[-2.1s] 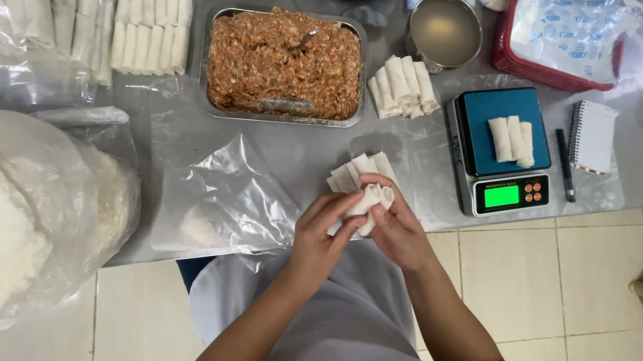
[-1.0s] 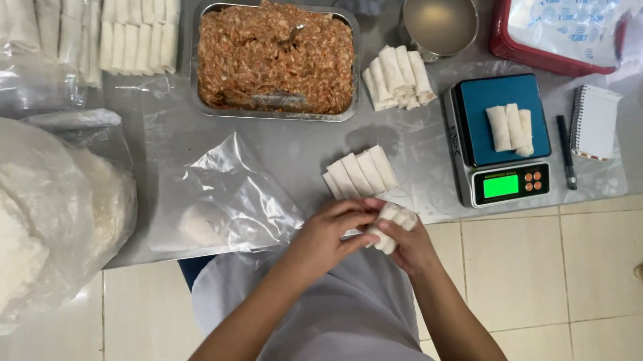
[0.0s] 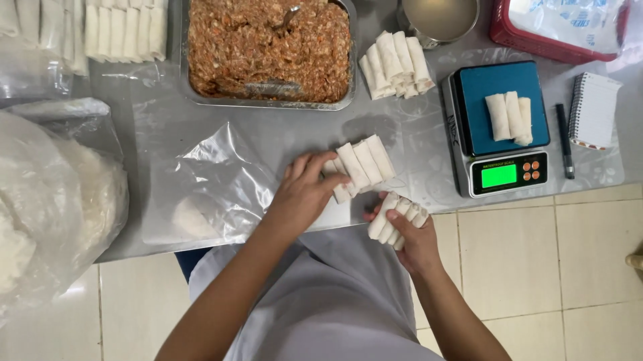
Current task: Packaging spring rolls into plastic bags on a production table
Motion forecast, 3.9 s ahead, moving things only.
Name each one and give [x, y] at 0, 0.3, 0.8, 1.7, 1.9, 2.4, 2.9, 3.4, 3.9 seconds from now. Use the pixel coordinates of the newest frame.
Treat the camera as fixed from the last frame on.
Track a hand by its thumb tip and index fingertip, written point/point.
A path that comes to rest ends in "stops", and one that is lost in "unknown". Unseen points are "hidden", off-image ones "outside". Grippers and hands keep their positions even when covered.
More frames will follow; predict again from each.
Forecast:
bunch of white spring rolls: [397, 220] [378, 218] [390, 219] [353, 229] [294, 238] [295, 179] [290, 302] [294, 213] [279, 251]
clear plastic bag: [223, 183] [223, 183] [223, 183] [223, 183] [223, 183] [223, 183] [238, 185] [210, 197] [216, 185]
left hand: [331, 192]/[344, 183] [338, 196]/[335, 176] [352, 234]/[366, 193] [323, 231]/[320, 181] [330, 256]/[270, 182] [307, 221]/[246, 160] [247, 238]/[244, 236] [243, 243]/[241, 236] [244, 232]/[247, 210]
right hand: [384, 211]/[380, 194] [368, 205]/[363, 188] [380, 218]/[383, 201] [340, 231]/[337, 214] [316, 269]/[305, 198] [294, 204]/[341, 151] [311, 309]/[300, 249] [303, 239]/[312, 188] [299, 265]/[292, 208]

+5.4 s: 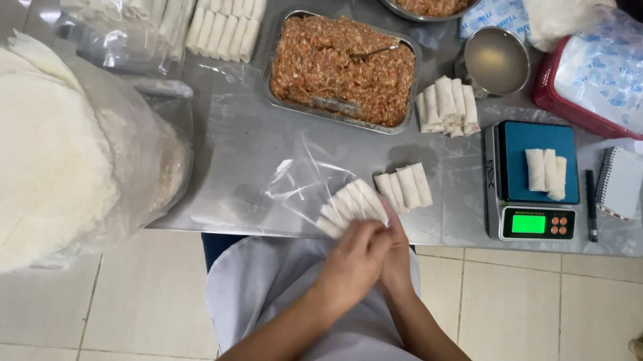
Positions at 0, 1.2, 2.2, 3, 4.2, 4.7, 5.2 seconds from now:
bunch of white spring rolls: [353, 209] [284, 176] [271, 177] stops
bunch of white spring rolls: [404, 188] [404, 188] [409, 184] [431, 232] [428, 234] [451, 236] [456, 235]
clear plastic bag: [316, 191] [295, 190] [288, 196] stops
left hand: [372, 239]/[383, 226] [335, 222]/[332, 210] [369, 190]/[362, 169] [407, 240]/[418, 211] [404, 216]/[410, 197] [412, 199]/[421, 189] [429, 220]/[442, 203]
right hand: [370, 226]/[380, 198] [330, 212]/[318, 190] [430, 182]/[442, 160] [412, 226]/[403, 202] [418, 223]/[416, 214] [441, 222]/[441, 209] [444, 224]/[449, 212]

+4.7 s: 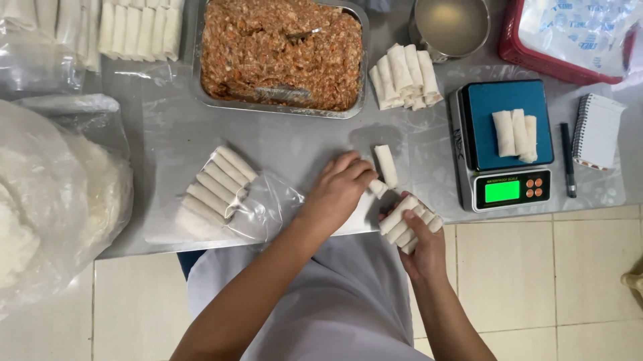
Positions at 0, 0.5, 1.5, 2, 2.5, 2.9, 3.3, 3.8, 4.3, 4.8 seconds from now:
bunch of white spring rolls: [219, 186] [219, 186] [219, 186] [219, 186] [215, 187] [221, 196] [231, 195] [240, 179] [219, 159] [224, 152]
bunch of white spring rolls: [410, 224] [416, 221] [294, 221] [348, 184] [313, 241] [326, 218] [307, 220] [284, 206] [254, 200] [246, 199]
clear plastic bag: [246, 201] [246, 201] [246, 201] [241, 197] [255, 192] [278, 198] [284, 202] [274, 192] [253, 177] [250, 175]
left hand: [370, 187]/[377, 176] [388, 208]/[400, 188] [328, 237]/[276, 162] [315, 243]/[283, 185] [275, 249]/[282, 222] [273, 239]/[286, 231] [233, 202]/[229, 180] [230, 184]/[225, 164] [288, 220]/[291, 196] [249, 236]/[233, 212]
right hand: [400, 209]/[400, 194] [405, 209]/[411, 195] [343, 258]/[338, 171] [339, 219]/[382, 171] [324, 273]/[319, 212] [329, 236]/[350, 196] [324, 240]/[332, 196] [308, 229]/[317, 190] [309, 212]/[311, 209] [279, 215]/[275, 182]

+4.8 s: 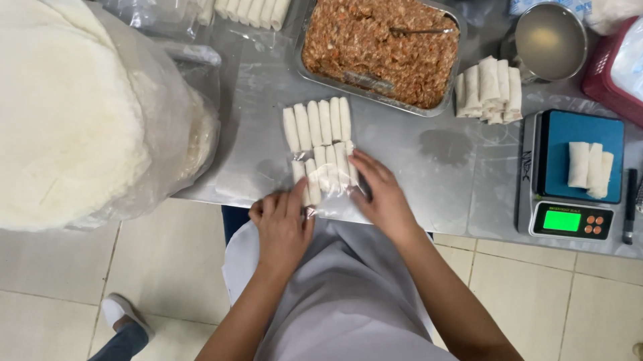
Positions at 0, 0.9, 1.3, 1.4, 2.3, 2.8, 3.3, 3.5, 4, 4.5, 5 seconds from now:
bunch of white spring rolls: [318, 123] [306, 127] [307, 129] [303, 129] outside outside stops
bunch of white spring rolls: [325, 171] [313, 170] [289, 173] [286, 171] outside outside stops
clear plastic bag: [321, 152] [312, 154] [298, 155] [296, 154] outside outside stops
clear plastic bag: hidden hidden hidden hidden hidden hidden outside outside [554, 164] [329, 167] [333, 167]
left hand: [315, 208]/[309, 181] [299, 217]/[300, 193] [254, 221]/[263, 218] [272, 211]/[283, 211] outside/[253, 18] [297, 154]/[299, 157] [318, 172]/[315, 173] [318, 172]/[315, 174] [420, 218]/[416, 162] [297, 153]/[294, 174] [360, 195]/[354, 179]
right hand: [347, 194]/[354, 162] [302, 201]/[311, 165] [318, 197]/[315, 167] [321, 174]/[315, 145] [386, 192]/[376, 186] [564, 138]/[560, 131] [640, 90]/[637, 93] [636, 94]/[638, 104] [579, 182]/[559, 177] [390, 206]/[360, 191] [362, 189]/[374, 196]

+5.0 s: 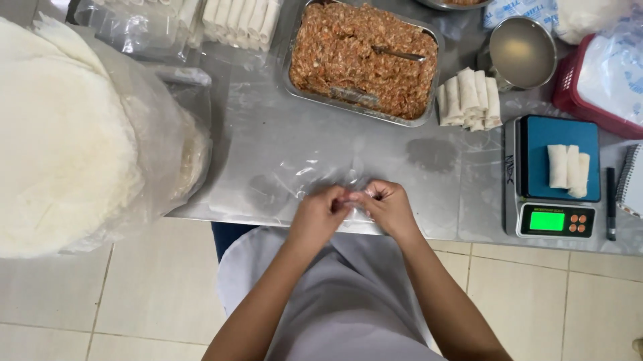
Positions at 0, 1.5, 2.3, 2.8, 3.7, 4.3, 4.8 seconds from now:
clear plastic bag: [323, 178] [331, 203] [291, 174] stops
pile of white spring rolls: [469, 99] [469, 99] [461, 115] [428, 174] [440, 171] stops
bunch of white spring rolls: hidden hidden hidden hidden [437, 214] [452, 224] [445, 233]
left hand: [350, 205]/[344, 190] [299, 169]/[299, 168] [453, 169]/[450, 116] [408, 183]/[430, 169] [427, 236]/[430, 196] [425, 177]/[437, 164] [425, 234]/[440, 212]
right hand: [353, 199]/[364, 206] [412, 228]/[352, 204] [468, 131]/[480, 107] [441, 174]/[448, 150] [440, 215]/[428, 185] [459, 211]/[445, 191] [432, 225]/[423, 204]

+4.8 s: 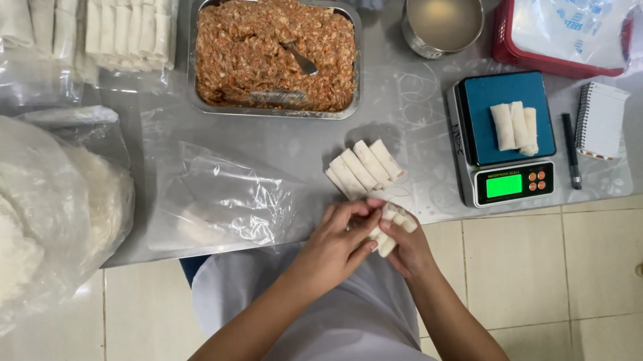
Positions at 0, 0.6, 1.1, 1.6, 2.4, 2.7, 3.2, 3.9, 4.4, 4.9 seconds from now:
clear plastic bag: [231, 196] [231, 196] [231, 196] [231, 196] [231, 196] [231, 196] [231, 196] [231, 196] [230, 193] [246, 183]
bunch of white spring rolls: [392, 228] [384, 222] [391, 220] [392, 218] [400, 222] [390, 211] [368, 216] [285, 198] [357, 181] [282, 263]
left hand: [369, 234]/[379, 209] [354, 209]/[351, 182] [362, 214]/[374, 193] [357, 196]/[356, 175] [339, 194]/[345, 187] [324, 161]/[325, 154] [332, 209]/[335, 171] [276, 218]/[235, 169] [295, 255]/[279, 223] [248, 231]/[235, 247]
right hand: [380, 220]/[371, 198] [374, 208]/[371, 194] [379, 210]/[380, 195] [387, 209]/[380, 190] [394, 211]/[393, 203] [390, 199]/[390, 195] [366, 213]/[371, 184] [313, 224]/[344, 184] [344, 213]/[388, 170] [296, 293]/[291, 233]

